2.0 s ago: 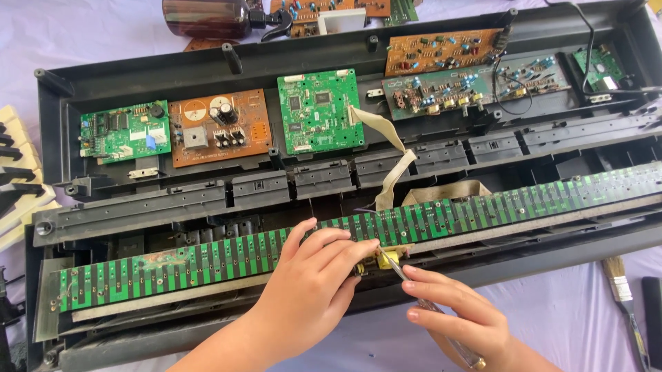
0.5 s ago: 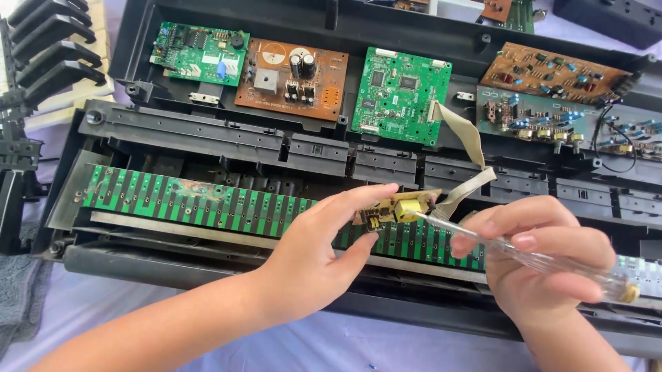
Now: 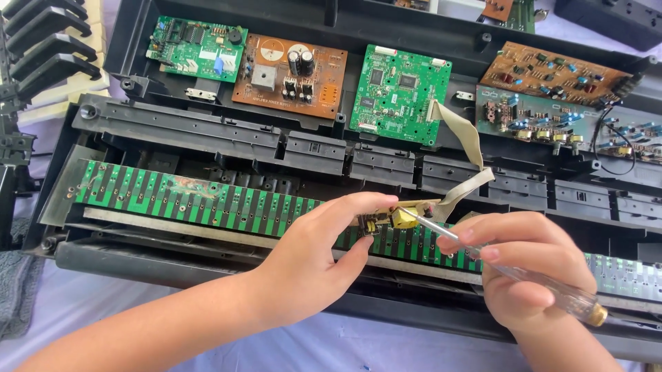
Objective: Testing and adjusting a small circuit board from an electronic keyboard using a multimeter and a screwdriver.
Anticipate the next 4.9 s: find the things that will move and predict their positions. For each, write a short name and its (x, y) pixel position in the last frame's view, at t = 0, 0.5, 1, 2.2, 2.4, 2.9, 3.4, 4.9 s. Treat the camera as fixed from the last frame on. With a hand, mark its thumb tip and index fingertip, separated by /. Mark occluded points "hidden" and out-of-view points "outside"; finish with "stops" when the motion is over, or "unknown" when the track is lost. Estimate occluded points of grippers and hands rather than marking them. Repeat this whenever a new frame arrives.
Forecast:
clear-handled tester screwdriver with brass cap: (504, 263) (489, 262) (484, 261) (476, 267) (476, 276) (459, 294) (466, 298) (454, 297)
left hand: (365, 241)/(393, 199) (368, 244)/(385, 187) (369, 246)/(387, 195) (379, 249)/(385, 197) (384, 253)/(387, 201) stops
right hand: (541, 295)/(484, 252) (503, 282)/(467, 256) (497, 285)/(462, 259) (485, 295)/(452, 262) (486, 318)/(452, 271) (461, 347)/(438, 284) (471, 358)/(445, 287) (467, 358)/(439, 296)

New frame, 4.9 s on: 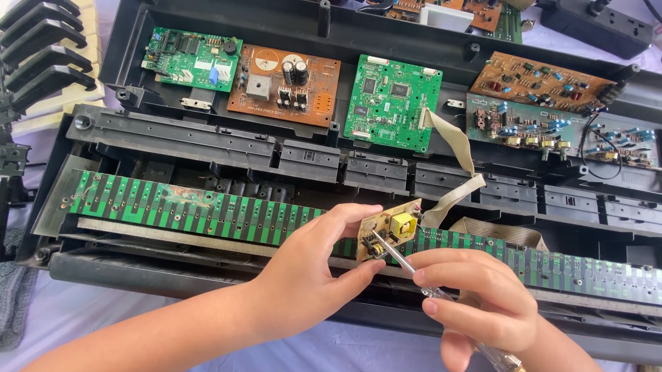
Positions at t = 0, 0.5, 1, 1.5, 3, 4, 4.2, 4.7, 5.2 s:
clear-handled tester screwdriver with brass cap: (447, 303) (454, 294) (447, 292) (456, 287) (454, 289) (453, 292) (449, 292) (452, 292) (456, 288)
right hand: (460, 363)/(432, 302) (467, 332)/(443, 283) (461, 330)/(438, 286) (472, 321)/(458, 282) (463, 318)/(449, 277) (463, 318)/(443, 287) (459, 313)/(439, 284) (468, 316)/(443, 285) (471, 308)/(445, 276)

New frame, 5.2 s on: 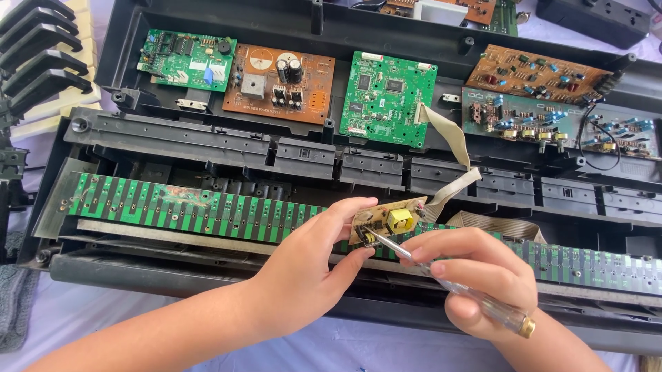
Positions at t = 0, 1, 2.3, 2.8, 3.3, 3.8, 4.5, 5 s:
clear-handled tester screwdriver with brass cap: (449, 280) (462, 272) (461, 271) (465, 275) (459, 273) (437, 298) (411, 315) (447, 288)
left hand: (366, 254)/(374, 205) (366, 255)/(375, 205) (360, 240)/(368, 196) (355, 243)/(371, 201) stops
right hand: (464, 300)/(439, 269) (477, 282)/(448, 253) (479, 282)/(447, 260) (491, 293)/(454, 264) (478, 287)/(448, 263) (451, 353)/(435, 296) (407, 371)/(414, 333) (456, 302)/(444, 281)

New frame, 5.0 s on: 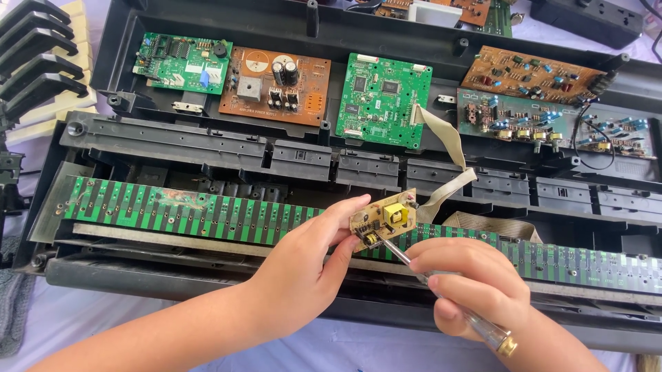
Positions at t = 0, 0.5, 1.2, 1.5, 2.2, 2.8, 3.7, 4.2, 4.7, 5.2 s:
clear-handled tester screwdriver with brass cap: (442, 288) (447, 286) (445, 284) (450, 287) (441, 292) (454, 279) stops
right hand: (450, 303)/(438, 281) (456, 305)/(438, 275) (453, 307)/(438, 274) (457, 306)/(441, 275) (446, 320)/(433, 280) (470, 291)/(452, 262) (473, 284)/(459, 264) (475, 288)/(458, 264) (471, 286)/(457, 263) (468, 286)/(455, 263)

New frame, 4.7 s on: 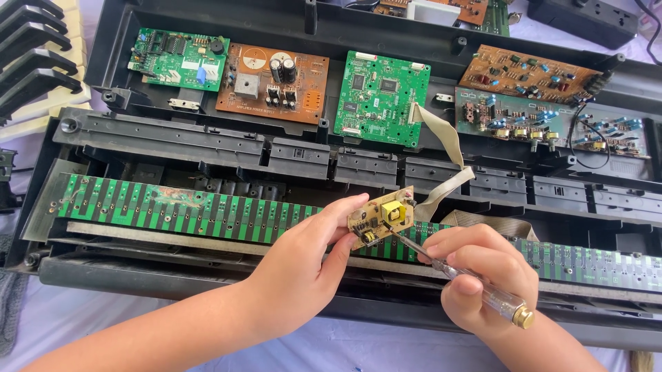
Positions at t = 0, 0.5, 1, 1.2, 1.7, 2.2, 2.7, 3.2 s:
clear-handled tester screwdriver with brass cap: (456, 274) (453, 276) (456, 276) (454, 276) (471, 266) (472, 264) (478, 257) (474, 266)
right hand: (470, 283)/(456, 261) (466, 284)/(453, 261) (468, 286)/(453, 262) (466, 287)/(451, 263) (483, 267)/(467, 250) (485, 253)/(471, 247) (493, 245)/(476, 238) (489, 266)/(469, 248)

